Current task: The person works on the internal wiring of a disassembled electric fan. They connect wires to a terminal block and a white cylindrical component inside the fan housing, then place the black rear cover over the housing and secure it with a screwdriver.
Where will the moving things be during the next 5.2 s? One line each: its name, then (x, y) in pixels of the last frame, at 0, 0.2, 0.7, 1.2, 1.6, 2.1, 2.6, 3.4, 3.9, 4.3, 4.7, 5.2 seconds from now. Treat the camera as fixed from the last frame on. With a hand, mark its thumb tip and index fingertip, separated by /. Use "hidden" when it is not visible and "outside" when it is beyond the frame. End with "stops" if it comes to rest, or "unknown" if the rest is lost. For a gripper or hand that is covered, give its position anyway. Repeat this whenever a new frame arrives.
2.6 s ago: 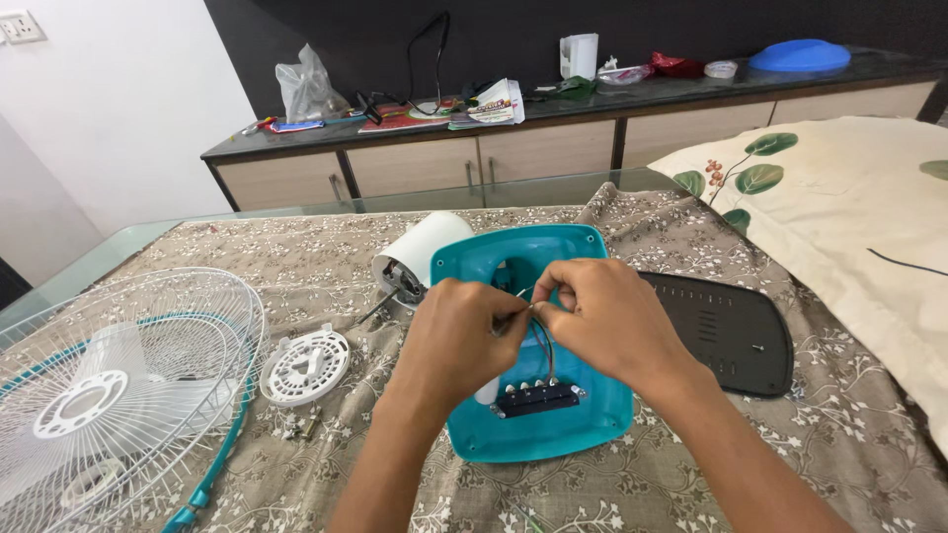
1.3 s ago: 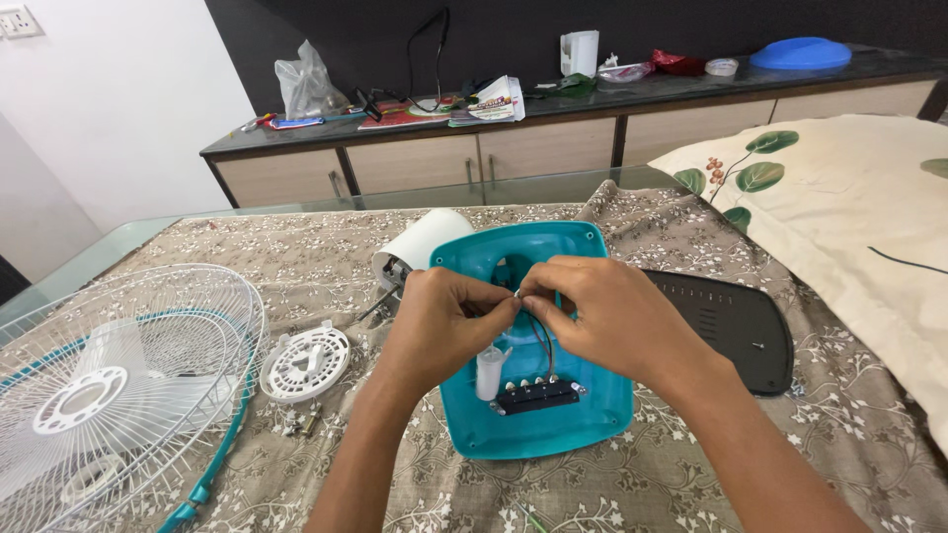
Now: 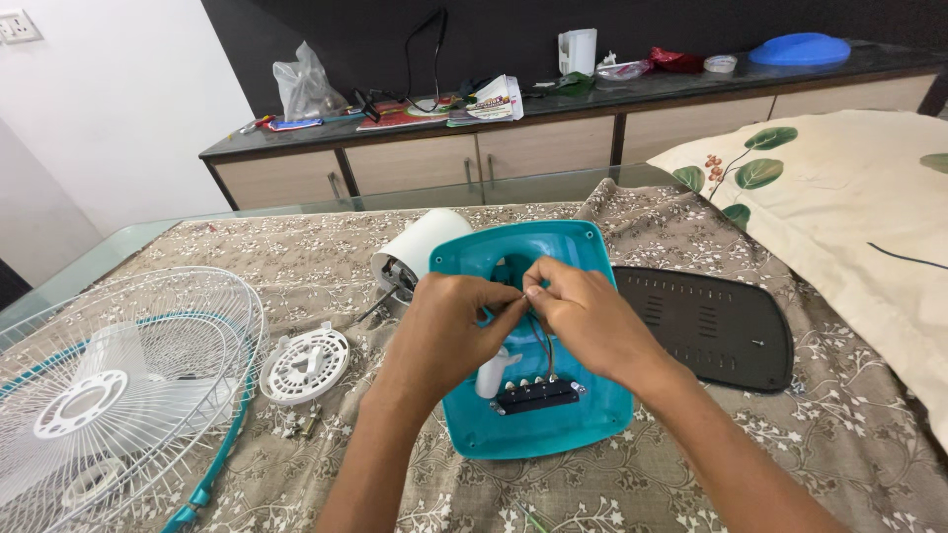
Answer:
left hand: (521, 308)/(522, 298) (527, 309)/(521, 307) (523, 307)/(521, 294) (521, 304)/(520, 301) (520, 298)/(518, 291) (516, 295)/(517, 288) (524, 306)/(515, 309) (523, 300)/(521, 292) (530, 310)/(521, 301) (526, 318)/(514, 318) (522, 313)/(515, 306) (522, 303)/(520, 288)
right hand: (528, 289)/(533, 297) (530, 291)/(531, 306) (535, 298)/(526, 282) (532, 294)/(533, 289) (533, 284)/(533, 286) (542, 283)/(537, 261) (538, 295)/(529, 286) (541, 294)/(533, 283) (543, 303)/(532, 292) (544, 313)/(541, 316) (542, 283)/(539, 296) (537, 303)/(532, 290)

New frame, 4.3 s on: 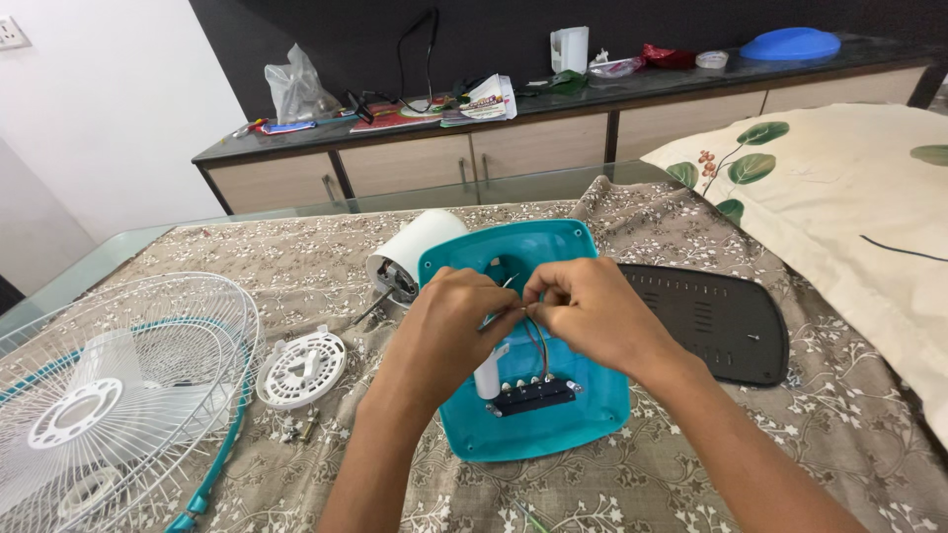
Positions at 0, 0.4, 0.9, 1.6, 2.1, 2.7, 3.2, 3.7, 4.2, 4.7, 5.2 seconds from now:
white cylindrical capacitor with leads: (487, 375) (487, 374) (488, 372) (484, 372) (488, 373) (481, 355) (478, 356) (477, 358) (477, 357) (485, 356) (476, 359)
left hand: (521, 317)/(508, 318) (516, 312)/(509, 306) (515, 303)/(513, 287) (507, 299)/(502, 283) (515, 305)/(512, 291) (495, 272)/(490, 272) (491, 276)/(485, 273) (472, 263)/(462, 271) (490, 340)/(458, 317) (477, 324)/(464, 333) (464, 339)/(453, 331)
right hand: (538, 311)/(536, 315) (536, 281)/(533, 294) (531, 301)/(526, 289) (527, 305)/(517, 289) (535, 305)/(525, 282) (485, 363)/(511, 329) (483, 345)/(495, 338) (493, 338)/(490, 337) (494, 331)/(492, 332) (492, 333)/(491, 333) (514, 309)/(506, 297)

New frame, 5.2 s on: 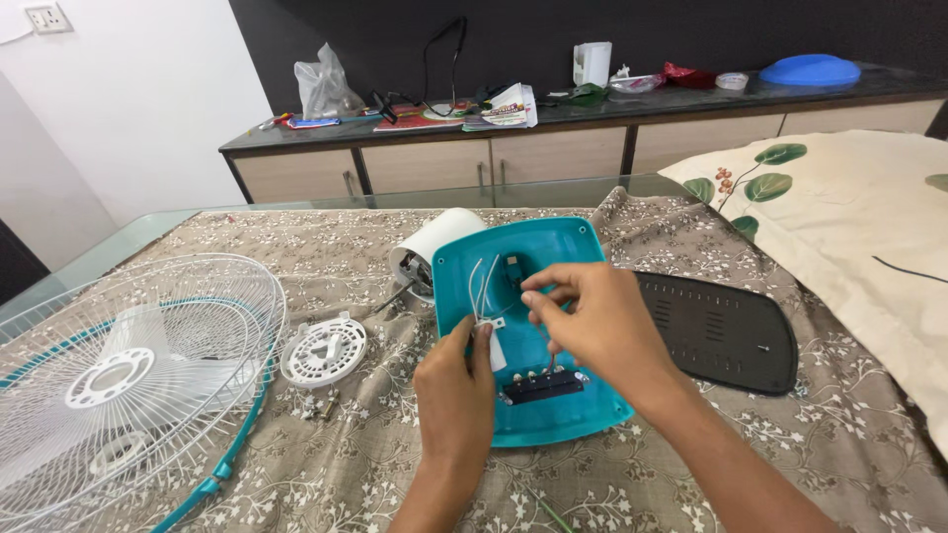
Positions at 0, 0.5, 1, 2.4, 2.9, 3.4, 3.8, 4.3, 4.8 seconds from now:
small metal screw: (761, 345) (761, 345) (761, 345) hidden hidden hidden (492, 331) (487, 330) (492, 322)
right hand: (533, 300)/(526, 289) (593, 301)/(598, 291) (792, 349)/(799, 338) (775, 364)/(763, 346) (773, 362)/(760, 350) (538, 347)/(553, 323) (501, 336)/(517, 315) (499, 329)/(518, 299) (502, 324)/(501, 317)

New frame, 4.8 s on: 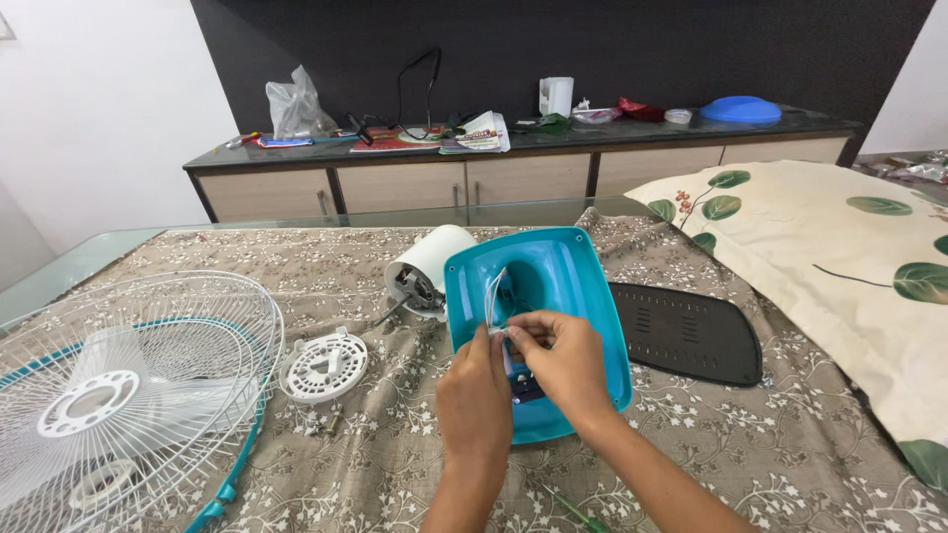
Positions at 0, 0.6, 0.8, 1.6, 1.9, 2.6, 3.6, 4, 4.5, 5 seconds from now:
green screwdriver: (587, 518) (587, 518) (587, 518) (587, 518) (587, 518) (587, 518) (590, 528) (598, 403) (562, 361) (560, 363)
left hand: (497, 339)/(485, 333) (499, 341)/(481, 329) (503, 334)/(486, 312) (508, 338)/(493, 327) stops
right hand: (512, 331)/(510, 325) (515, 329)/(511, 325) (516, 330)/(512, 325) (546, 358)/(543, 333) (518, 338)/(517, 331) (518, 330)/(517, 327) outside/(623, 516) (600, 423)/(594, 390) (560, 372)/(568, 359) (556, 374)/(567, 363)

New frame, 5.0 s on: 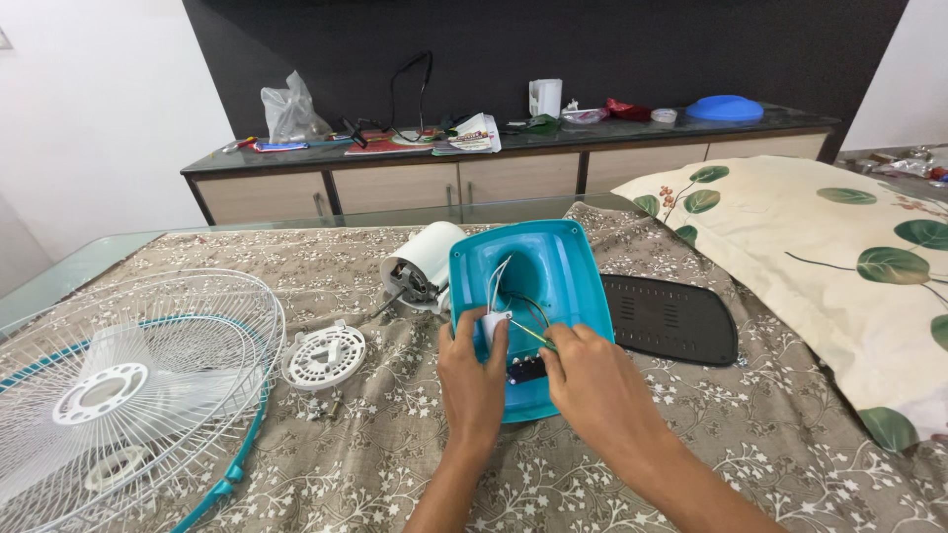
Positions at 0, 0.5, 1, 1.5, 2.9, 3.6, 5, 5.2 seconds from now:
green screwdriver: (548, 343) (546, 339) (540, 330) (525, 322) (518, 322) (513, 318) stops
right hand: (545, 352)/(554, 342) (545, 345)/(555, 341) (538, 338)/(554, 320) (537, 331)/(547, 329) (526, 328)/(547, 331) (547, 327)/(541, 321) (526, 332)/(531, 311) (545, 335)/(531, 316)

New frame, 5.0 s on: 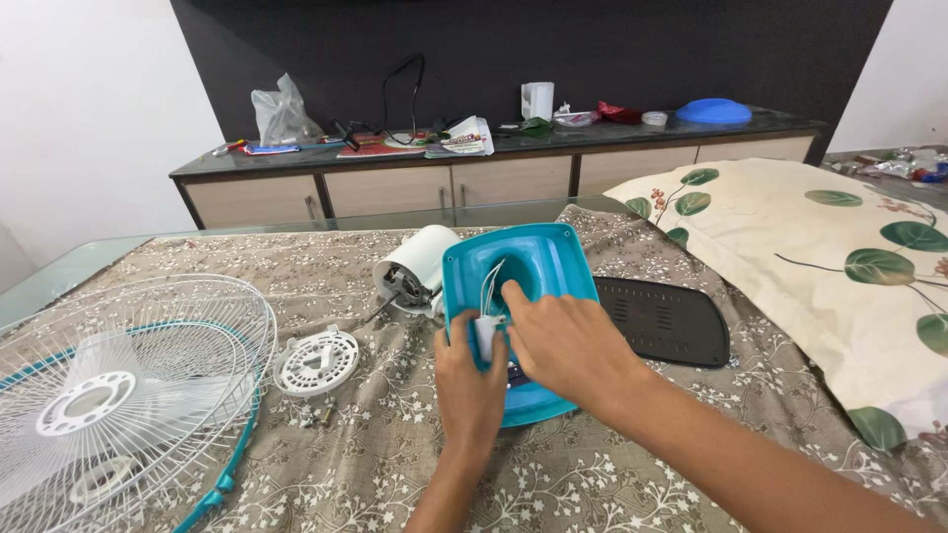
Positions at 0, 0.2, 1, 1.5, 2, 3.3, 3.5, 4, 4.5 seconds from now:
green screwdriver: (505, 323) (505, 320) hidden hidden hidden hidden hidden hidden (532, 333)
left hand: (499, 333)/(474, 311) (498, 331)/(477, 310) (500, 331)/(477, 313) (502, 332)/(480, 314) (501, 334)/(478, 317) (509, 337)/(481, 317) (510, 334)/(482, 318) (507, 352)/(481, 319) (510, 338)/(481, 320)
right hand: (520, 334)/(525, 312) (540, 337)/(525, 317) (531, 333)/(523, 309) (535, 341)/(532, 343) (532, 335)/(529, 315) (526, 340)/(539, 345) (534, 351)/(539, 332) (529, 360)/(531, 353) (534, 334)/(543, 348)

